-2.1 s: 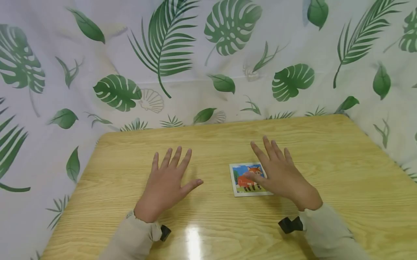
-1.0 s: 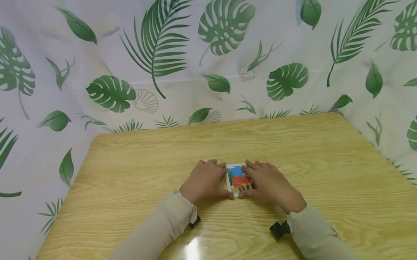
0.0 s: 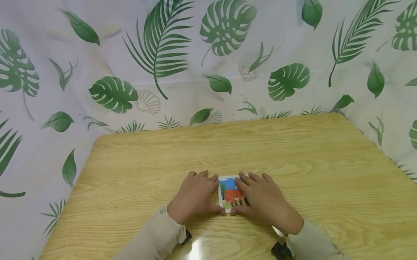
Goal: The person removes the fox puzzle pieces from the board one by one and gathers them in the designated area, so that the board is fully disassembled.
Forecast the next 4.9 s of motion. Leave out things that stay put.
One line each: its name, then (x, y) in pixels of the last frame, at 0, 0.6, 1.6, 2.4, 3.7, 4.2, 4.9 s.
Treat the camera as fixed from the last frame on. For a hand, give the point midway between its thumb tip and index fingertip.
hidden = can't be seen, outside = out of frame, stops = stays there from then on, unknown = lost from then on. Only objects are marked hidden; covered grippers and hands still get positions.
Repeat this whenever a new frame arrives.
white fox puzzle board: (237, 194) (230, 206) (226, 211) stops
puzzle piece with cloud and treetop: hidden hidden hidden (211, 199) (221, 189) (240, 176) (248, 172)
left hand: (228, 190) (221, 202) (216, 208) stops
right hand: (236, 189) (230, 201) (222, 204) (215, 196) (223, 184) (242, 171) (249, 167)

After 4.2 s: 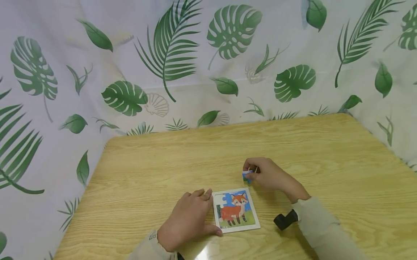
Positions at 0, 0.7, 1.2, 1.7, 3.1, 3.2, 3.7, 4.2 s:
puzzle piece with cloud and treetop: (248, 176) (256, 172) (255, 173) hidden (256, 173) stops
right hand: (249, 171) (256, 167) (256, 167) (243, 173) (225, 193) (225, 193) (226, 189) (226, 193)

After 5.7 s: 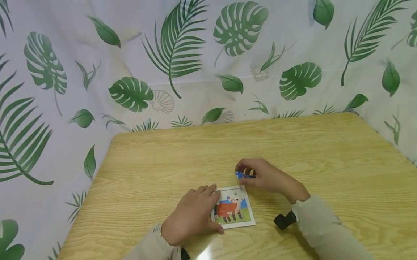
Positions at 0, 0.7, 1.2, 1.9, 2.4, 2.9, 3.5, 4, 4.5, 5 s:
white fox puzzle board: (232, 207) (232, 207) (232, 206) (224, 208) (222, 209) (220, 209) (220, 209) (222, 206) (223, 201) (223, 201)
puzzle piece with sky and fox ear: (243, 176) (233, 188) (231, 188) (257, 166) (269, 164) (272, 167) stops
puzzle piece with fox face: (236, 193) (236, 193) (236, 193) (236, 193) (236, 193) (236, 193) (236, 193) (236, 193) (226, 187) (227, 188)
left hand: (228, 205) (227, 206) (227, 206) (220, 210) (221, 212) (219, 213) (218, 213) (221, 209) (216, 201) (217, 201)
right hand: (241, 174) (232, 185) (231, 184) (256, 164) (270, 163) (271, 166) (271, 166) (259, 162) (230, 182) (231, 184)

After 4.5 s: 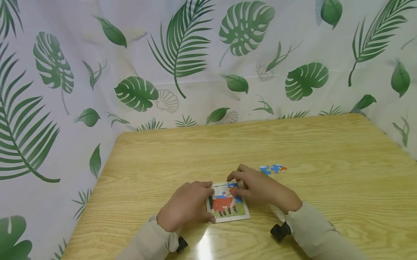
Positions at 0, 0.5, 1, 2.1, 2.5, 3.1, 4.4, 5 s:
puzzle piece with fox face: (233, 188) (233, 189) (234, 189) (290, 163) (294, 167) stops
left hand: (220, 201) (221, 202) (221, 201) (219, 195) (218, 195) (221, 194) stops
right hand: (235, 183) (235, 185) (235, 185) (287, 157) (292, 161) (294, 162) (240, 171) (223, 188)

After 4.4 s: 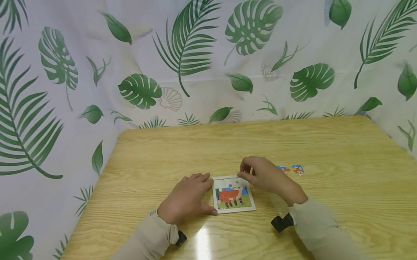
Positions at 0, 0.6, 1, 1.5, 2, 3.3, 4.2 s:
white fox puzzle board: (233, 194) (233, 195) (234, 195) (234, 195) (229, 195) stops
puzzle piece with tree and fox rump: (222, 194) (221, 195) (222, 195) (223, 193) (227, 189) (272, 187) (274, 185)
left hand: (221, 191) (222, 191) (222, 192) (222, 191) (220, 191) (222, 197) (223, 199)
right hand: (244, 172) (226, 188) (226, 188) (226, 188) (230, 185) (275, 181) (271, 176)

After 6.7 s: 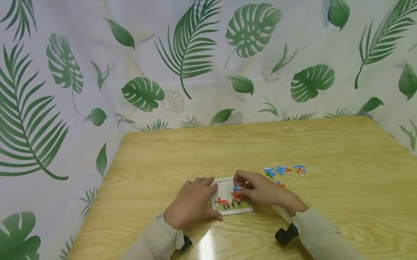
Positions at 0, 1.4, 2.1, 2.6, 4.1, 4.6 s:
puzzle piece with fox back and sky: (238, 194) (292, 182) (292, 183) stops
right hand: (240, 185) (290, 175) (289, 176) (289, 173) (234, 191) (236, 193)

